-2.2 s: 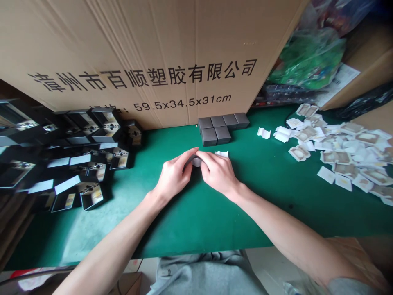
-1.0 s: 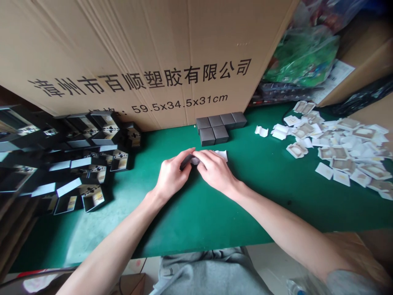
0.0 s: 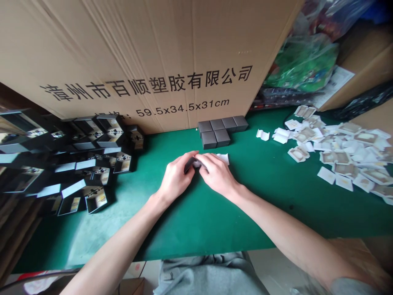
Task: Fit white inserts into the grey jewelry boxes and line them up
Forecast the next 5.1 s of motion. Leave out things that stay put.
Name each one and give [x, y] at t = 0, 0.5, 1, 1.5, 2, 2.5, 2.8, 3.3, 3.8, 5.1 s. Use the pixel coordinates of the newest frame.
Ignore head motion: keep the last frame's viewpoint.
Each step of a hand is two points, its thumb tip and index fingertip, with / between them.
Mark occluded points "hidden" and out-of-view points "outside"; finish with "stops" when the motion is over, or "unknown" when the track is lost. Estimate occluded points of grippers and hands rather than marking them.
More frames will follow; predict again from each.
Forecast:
left hand: [189, 167]/[198, 153] [189, 168]/[198, 154] [189, 168]/[197, 152] [191, 165]/[197, 150] [189, 166]/[197, 153] [190, 166]/[196, 153] [190, 167]/[196, 154] [191, 167]/[197, 154] [191, 167]/[198, 155] [188, 166]/[194, 146]

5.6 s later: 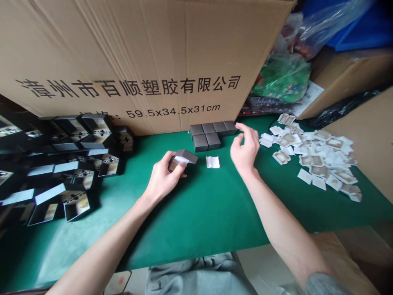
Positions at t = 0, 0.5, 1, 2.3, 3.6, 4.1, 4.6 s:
grey hinged jewelry box: [182, 161] [179, 163] [181, 166] [181, 164] [181, 164] [182, 165] [174, 159]
white padded box insert: [266, 140] hidden hidden [260, 140] [263, 133] [263, 132] [207, 150]
small white paper flap: [251, 139] [251, 139] [251, 139] [248, 141] [250, 136] [247, 138] [193, 161]
left hand: [185, 163]/[182, 160] [171, 151]/[182, 161] [167, 149]/[182, 164] [171, 150]/[183, 163] [176, 153]/[185, 162] [176, 153]/[186, 164] [168, 149]/[180, 156]
right hand: [243, 136]/[235, 125] [253, 144]/[253, 132] [253, 141]/[256, 132] [258, 139]/[253, 136] [256, 140]/[259, 132] [256, 141]/[266, 122] [204, 157]/[209, 132]

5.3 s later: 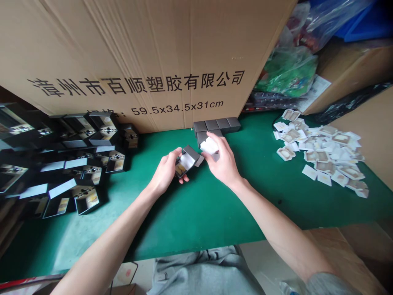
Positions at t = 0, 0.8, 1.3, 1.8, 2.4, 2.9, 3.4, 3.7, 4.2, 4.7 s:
grey hinged jewelry box: [185, 161] [179, 152] [183, 150] [187, 151] [191, 152] [192, 153] [191, 153] [190, 153] [188, 154] [186, 153]
white padded box insert: [209, 146] [196, 160] [194, 160] [196, 157] [193, 159] [191, 160] [192, 161] [191, 162] [189, 161] [186, 159]
left hand: [181, 148]/[187, 160] [171, 142]/[182, 148] [177, 147]/[182, 148] [181, 148]/[186, 150] [185, 151]/[187, 150] stops
right hand: [206, 152]/[207, 134] [195, 168]/[192, 151] [193, 168]/[192, 153] [195, 164]/[193, 152] [192, 167]/[190, 153] [193, 167]/[188, 154] [189, 171]/[191, 155] [188, 170]/[190, 156] stops

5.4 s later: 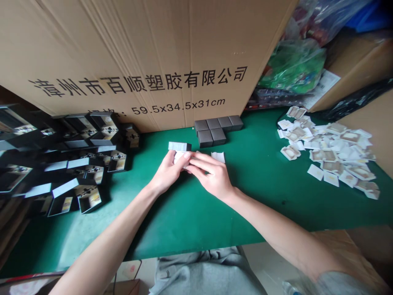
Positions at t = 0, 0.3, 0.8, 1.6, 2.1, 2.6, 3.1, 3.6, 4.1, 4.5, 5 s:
grey hinged jewelry box: [180, 152] [179, 153] [182, 153] [184, 154] [185, 155] [185, 155] [189, 155] stops
white padded box insert: [181, 158] [181, 158] [184, 161] [184, 161] [186, 162] [185, 163] [188, 163] stops
left hand: [189, 153]/[184, 158] [189, 153]/[184, 158] [185, 153]/[190, 148] [183, 150]/[189, 144] stops
right hand: [190, 167]/[183, 161] [190, 167]/[185, 162] [194, 164]/[187, 160] [196, 165]/[186, 162] [196, 165]/[186, 161] [195, 166]/[187, 161] [192, 162]/[193, 159] [193, 160]/[199, 153] [192, 159]/[200, 153] [192, 161]/[199, 157] [193, 161]/[196, 156]

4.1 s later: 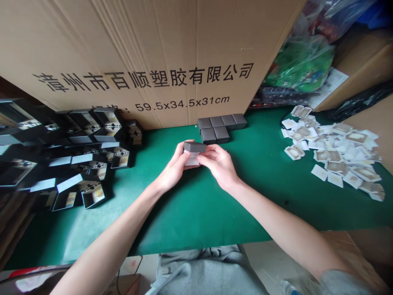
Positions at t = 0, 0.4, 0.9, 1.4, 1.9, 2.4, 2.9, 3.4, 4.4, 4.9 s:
left hand: [190, 150]/[194, 143] [190, 151]/[194, 143] [190, 152]/[194, 142] [190, 151]/[195, 146] [191, 151]/[196, 147] [187, 148]/[192, 144] [188, 150]/[193, 145] [187, 150]/[191, 142] [188, 160]/[190, 140] [191, 157]/[191, 141]
right hand: [196, 157]/[203, 151] [196, 158]/[202, 155] [196, 158]/[200, 153] [195, 159]/[203, 154] [195, 159]/[200, 155] [191, 165]/[192, 155] [192, 169]/[189, 157] [195, 170]/[194, 159] [196, 167]/[192, 156] [195, 164]/[188, 155]

